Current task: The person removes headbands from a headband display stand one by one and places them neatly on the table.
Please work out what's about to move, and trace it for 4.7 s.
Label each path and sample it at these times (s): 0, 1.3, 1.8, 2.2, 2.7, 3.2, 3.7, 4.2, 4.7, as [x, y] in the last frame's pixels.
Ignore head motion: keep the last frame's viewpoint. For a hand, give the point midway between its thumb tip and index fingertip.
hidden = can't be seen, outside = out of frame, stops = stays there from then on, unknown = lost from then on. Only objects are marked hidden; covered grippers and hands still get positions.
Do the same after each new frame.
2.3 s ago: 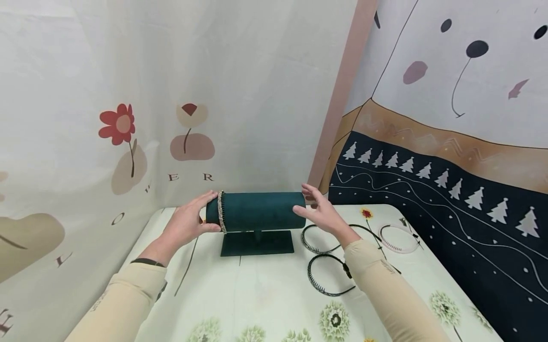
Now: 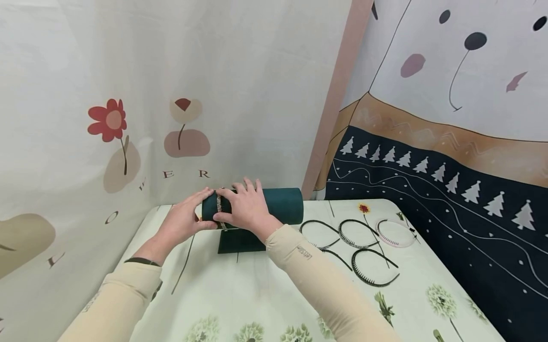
rhinestone-studded headband: [219, 207] [263, 208] [284, 207] [291, 206] [291, 205] [291, 204] [292, 205] [297, 204] [302, 203]
right hand: [208, 203] [251, 201] [272, 199] [279, 199] [281, 201] [279, 202] [280, 202] [283, 201] [288, 200]

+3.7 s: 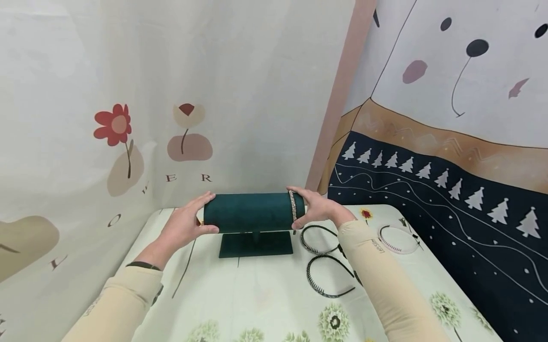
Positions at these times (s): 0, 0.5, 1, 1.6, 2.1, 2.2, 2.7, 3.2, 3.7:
rhinestone-studded headband: [294, 209] [299, 208] [304, 207] [311, 208] [317, 211] [321, 212] [367, 205] [404, 223] [412, 266]
right hand: [282, 206] [286, 206] [290, 205] [296, 206] [308, 210] [315, 209] [366, 198] [398, 212] [409, 265]

